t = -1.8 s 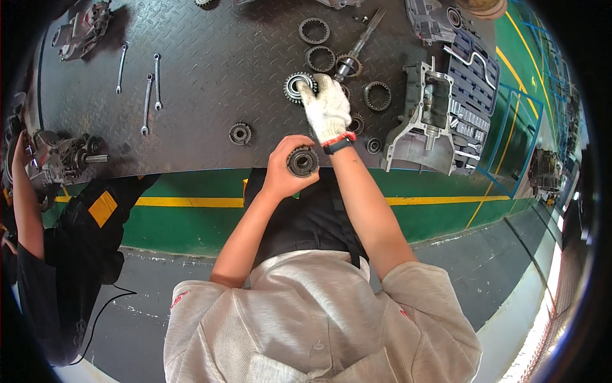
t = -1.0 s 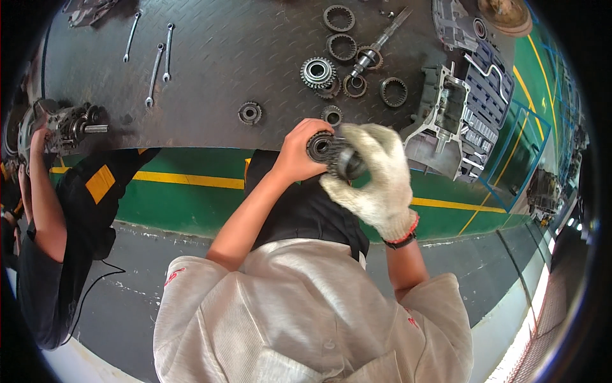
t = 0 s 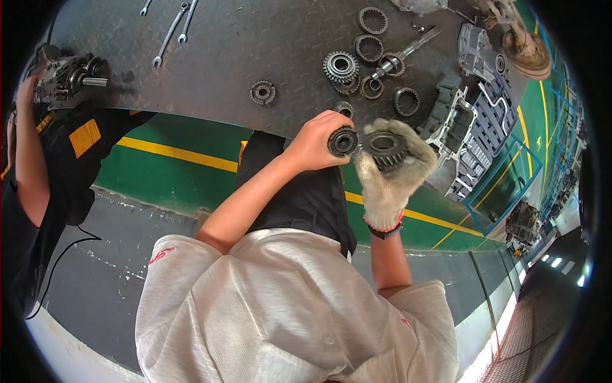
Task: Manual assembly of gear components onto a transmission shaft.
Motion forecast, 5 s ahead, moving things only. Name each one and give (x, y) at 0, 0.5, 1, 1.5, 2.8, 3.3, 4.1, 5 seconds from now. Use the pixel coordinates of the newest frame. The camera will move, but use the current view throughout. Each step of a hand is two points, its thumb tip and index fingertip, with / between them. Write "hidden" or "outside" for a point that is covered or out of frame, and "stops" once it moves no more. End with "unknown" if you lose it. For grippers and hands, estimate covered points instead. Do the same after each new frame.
small helical gear: (385, 150) (370, 124) stops
brass synchronizer ring: (391, 65) (391, 65) (391, 65) (392, 64) (393, 100) (401, 85) stops
small roller bearing: (374, 85) (374, 85) (374, 85) (374, 85) (374, 85) (371, 94) (337, 144) (343, 145)
right hand: (357, 154)/(406, 132) (354, 127)/(379, 113) (352, 127)/(374, 111) (371, 76)/(391, 74) (397, 98)/(401, 90) (371, 96)/(382, 86) (336, 156)/(343, 135) (365, 159)/(388, 131)

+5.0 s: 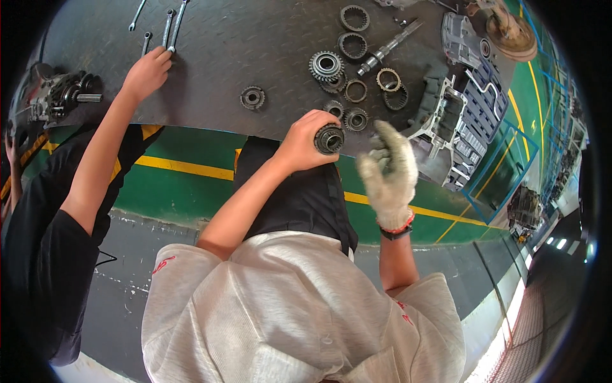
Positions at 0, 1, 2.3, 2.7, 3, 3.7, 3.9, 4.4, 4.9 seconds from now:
small helical gear: (356, 120) (372, 151) (336, 130) (328, 134) (328, 140) (324, 133) (325, 132) (327, 135) (340, 135)
splined steel shaft: (388, 48) (388, 48) (388, 48) (388, 48) (388, 48) (411, 64) (469, 133) (388, 154) (369, 165)
left hand: (335, 153)/(338, 125) (336, 149)/(337, 122) (347, 146)/(343, 112) (341, 153)/(328, 103) (337, 152)/(330, 118) (336, 146)/(327, 110) (337, 147)/(330, 111) (335, 152)/(333, 111) (351, 153)/(347, 109)
right hand: (356, 154)/(377, 124) (350, 165)/(376, 122) (308, 138)/(344, 112) (304, 144)/(342, 108) (365, 102)/(368, 87) (433, 35)/(430, 41) (555, 131)/(527, 153) (451, 128)/(405, 152) (409, 150)/(384, 166)

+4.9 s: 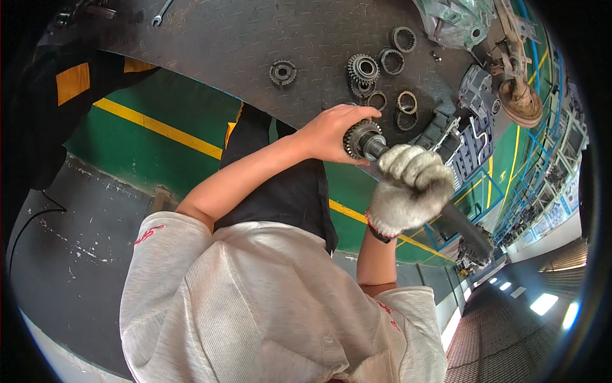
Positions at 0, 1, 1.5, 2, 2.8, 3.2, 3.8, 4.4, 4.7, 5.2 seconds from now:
gear stack assembly: hidden hidden (353, 139) hidden hidden hidden hidden (371, 145) (359, 142) (358, 150)
splined steel shaft: (416, 180) (403, 186) (407, 188) (376, 206) (339, 168) (330, 163) (323, 160) (312, 142) (295, 142) (310, 149)
brass synchronizer ring: (407, 101) (407, 101) (407, 101) (407, 101) (407, 101) (407, 101) (407, 101) (407, 101) (407, 101) (429, 98)
large shiny toothed gear: (362, 69) (362, 69) (362, 69) (362, 69) (362, 69) (362, 69) (350, 60) (353, 57) (362, 63) (362, 63)
left hand: (365, 159)/(378, 118) (363, 162)/(379, 130) (354, 164)/(374, 113) (360, 161)/(367, 145) (373, 159)/(353, 162) (368, 154)/(350, 158) (371, 157)/(352, 156) (368, 147)/(351, 135) (347, 145)/(334, 134) (350, 151)/(345, 145)
right hand: (448, 178)/(420, 184) (414, 180)/(397, 180) (417, 181)/(400, 178) (352, 174)/(367, 170) (415, 157)/(415, 126) (397, 99)/(399, 91) (345, 73)/(347, 44) (344, 68)/(349, 46) (431, 92)/(438, 79) (418, 93)/(421, 82)

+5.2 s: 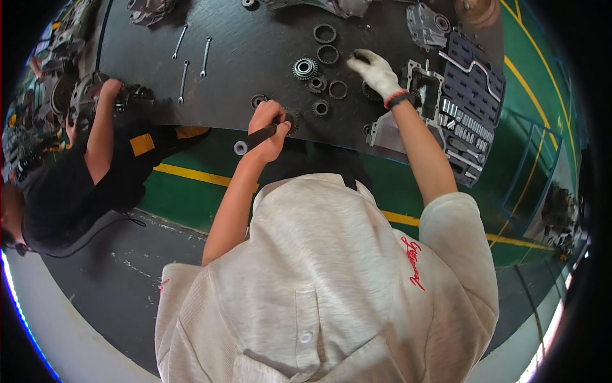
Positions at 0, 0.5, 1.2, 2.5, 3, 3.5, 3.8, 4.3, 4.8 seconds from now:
splined steel shaft: (261, 135) (311, 128) (308, 118) (330, 123) (333, 135) (328, 142) (313, 135) (288, 135) (292, 154)
brass synchronizer ring: (361, 59) (275, 151) (289, 128) (299, 124) hidden hidden hidden hidden (294, 130)
left hand: (287, 125)/(278, 122) (299, 119)/(291, 114) (309, 126)/(301, 110) (318, 132)/(302, 97) (317, 134)/(308, 107) (316, 136)/(309, 110) (312, 135)/(305, 109) (306, 131)/(295, 108) (307, 136)/(295, 113)
right hand: (352, 62)/(355, 53) (286, 130)/(281, 139) (298, 114)/(304, 108) (308, 129)/(308, 108) (296, 139)/(303, 115) (295, 140)/(309, 114) (291, 140)/(306, 113) (290, 141)/(299, 112) (337, 84)/(345, 78)

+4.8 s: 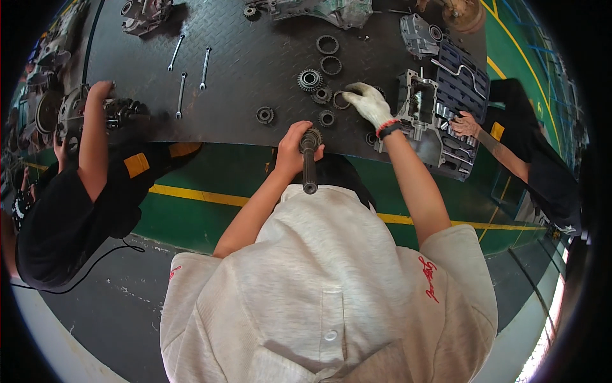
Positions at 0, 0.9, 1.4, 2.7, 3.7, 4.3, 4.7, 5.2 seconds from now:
gear stack assembly: (311, 139) (310, 141) (312, 136) hidden hidden (334, 128) (328, 133) (319, 141)
splined steel shaft: (309, 165) (314, 169) (320, 160) (371, 122) (388, 123) (387, 118) (374, 135) (345, 164)
brass synchronizer ring: (311, 141) (310, 143) (313, 138) hidden hidden (337, 126) (330, 132) (320, 142)
large shiny toothed gear: (310, 80) (310, 80) (312, 79) (322, 130) (341, 125) (406, 126) (407, 105) (353, 78)
left hand: (322, 146)/(311, 124) (323, 147)/(310, 124) (326, 144)/(312, 121) (339, 136)/(325, 108) (349, 135)/(338, 109) (345, 136)/(332, 108) (340, 143)/(329, 115) (331, 152)/(320, 125)
right hand: (346, 94)/(351, 88) (320, 103)/(328, 75) (314, 89)/(312, 71) (321, 147)/(323, 108) (330, 139)/(350, 105) (390, 140)/(419, 84) (395, 113)/(412, 80) (347, 86)/(361, 68)

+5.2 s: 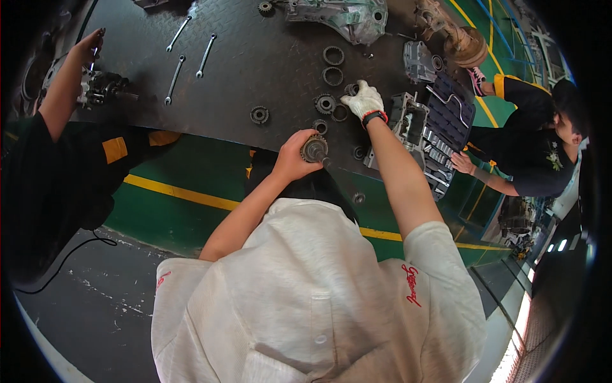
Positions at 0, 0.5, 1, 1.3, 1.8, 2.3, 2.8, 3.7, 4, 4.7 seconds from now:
gear stack assembly: (314, 148) (313, 151) (317, 145) (320, 141) (321, 141) (320, 141) (316, 140) (306, 149) (309, 149) (303, 141)
splined steel shaft: (337, 174) (337, 183) (355, 164) (367, 152) (374, 151) (374, 149) (350, 154) (307, 180) (316, 177) (302, 154)
brass synchronizer ring: (315, 149) (314, 151) (319, 145) (323, 141) (324, 139) (321, 140) (318, 140) (306, 151) (309, 150) (303, 142)
dark hub gear: (325, 103) (321, 104) (368, 118) (365, 179) (331, 152) (322, 145) (445, 132) (346, 115) (348, 116) (353, 121)
left hand: (324, 160)/(317, 133) (324, 162)/(317, 135) (326, 154)/(317, 127) (330, 151)/(322, 123) (330, 150)/(323, 123) (330, 146)/(324, 122) (327, 154)/(320, 125) (317, 163)/(310, 133) (318, 160)/(311, 132) (314, 158)/(311, 129)
right hand: (345, 98)/(360, 83) (322, 115)/(318, 91) (355, 139)/(372, 92) (361, 200)/(376, 145) (325, 167)/(342, 119) (317, 161)/(331, 124) (414, 133)/(453, 104) (332, 117)/(353, 110) (336, 122)/(349, 107) (315, 141)/(311, 129)

